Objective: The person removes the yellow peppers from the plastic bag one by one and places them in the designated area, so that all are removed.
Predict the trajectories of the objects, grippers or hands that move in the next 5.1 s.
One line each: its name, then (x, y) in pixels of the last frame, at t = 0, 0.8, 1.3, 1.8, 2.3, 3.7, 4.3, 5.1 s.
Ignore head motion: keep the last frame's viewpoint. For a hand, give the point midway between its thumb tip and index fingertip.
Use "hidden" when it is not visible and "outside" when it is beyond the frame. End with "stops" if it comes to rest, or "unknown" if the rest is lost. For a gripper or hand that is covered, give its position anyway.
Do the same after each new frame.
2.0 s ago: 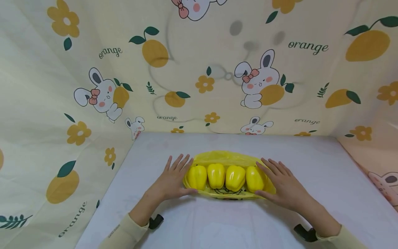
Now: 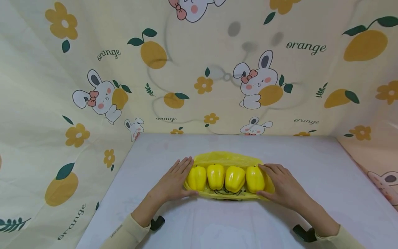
yellow bell pepper: (255, 178) (257, 178) (262, 174) (270, 170) (277, 163) (286, 166) (284, 169) (283, 170)
right hand: (261, 180) (263, 178) (268, 175) (276, 170) (285, 164) (293, 167) (289, 170) (288, 170)

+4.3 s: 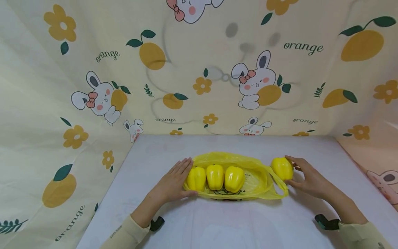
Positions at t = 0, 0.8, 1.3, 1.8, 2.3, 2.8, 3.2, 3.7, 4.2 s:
right hand: (288, 170) (287, 169) (288, 168) (285, 164) (274, 167) (262, 171) (254, 174) (245, 178) (243, 179)

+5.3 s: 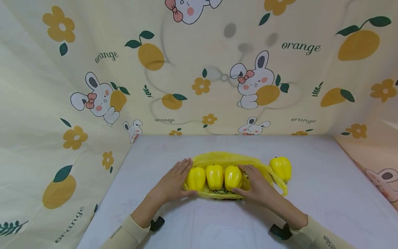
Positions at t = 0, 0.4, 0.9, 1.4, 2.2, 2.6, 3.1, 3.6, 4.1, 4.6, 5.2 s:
yellow bell pepper: (233, 178) (233, 178) (235, 177) (241, 174) (256, 165) (264, 159) (273, 157) (283, 155) (292, 153) (299, 155) (302, 158)
right hand: (239, 177) (238, 177) (241, 177) (247, 174) (262, 165) (271, 161) (279, 159) (290, 157) (300, 154) (306, 156) (310, 159)

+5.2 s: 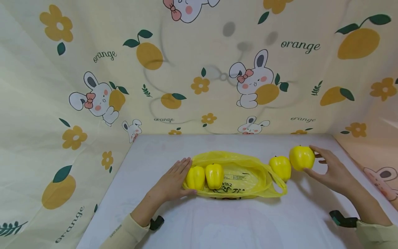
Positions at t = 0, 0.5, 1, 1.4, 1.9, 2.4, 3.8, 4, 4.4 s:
yellow bell pepper: (302, 158) (302, 163) (301, 168) stops
right hand: (309, 159) (308, 163) (306, 167) (305, 167) (305, 168) (307, 165) (296, 159) (293, 159) (284, 160)

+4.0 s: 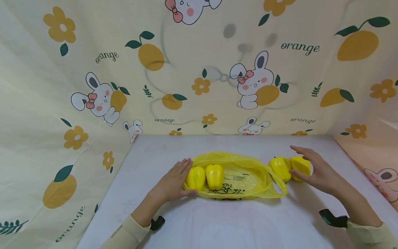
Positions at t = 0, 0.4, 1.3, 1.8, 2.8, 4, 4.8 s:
right hand: (293, 159) (284, 161) (263, 165) (251, 168) (232, 172) (222, 175) (220, 176)

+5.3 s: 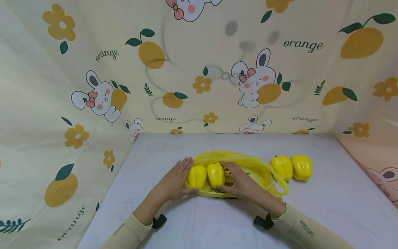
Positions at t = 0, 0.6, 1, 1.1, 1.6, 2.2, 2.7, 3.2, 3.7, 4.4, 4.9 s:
yellow bell pepper: (216, 176) (219, 175) (223, 175) (224, 175) (230, 174) (239, 171) (247, 167) (254, 164) (263, 160) (276, 155) (285, 152)
right hand: (222, 174) (226, 175) (230, 175) (231, 175) (237, 174) (246, 172) (254, 167) (262, 164) (271, 162) (284, 157) (294, 153)

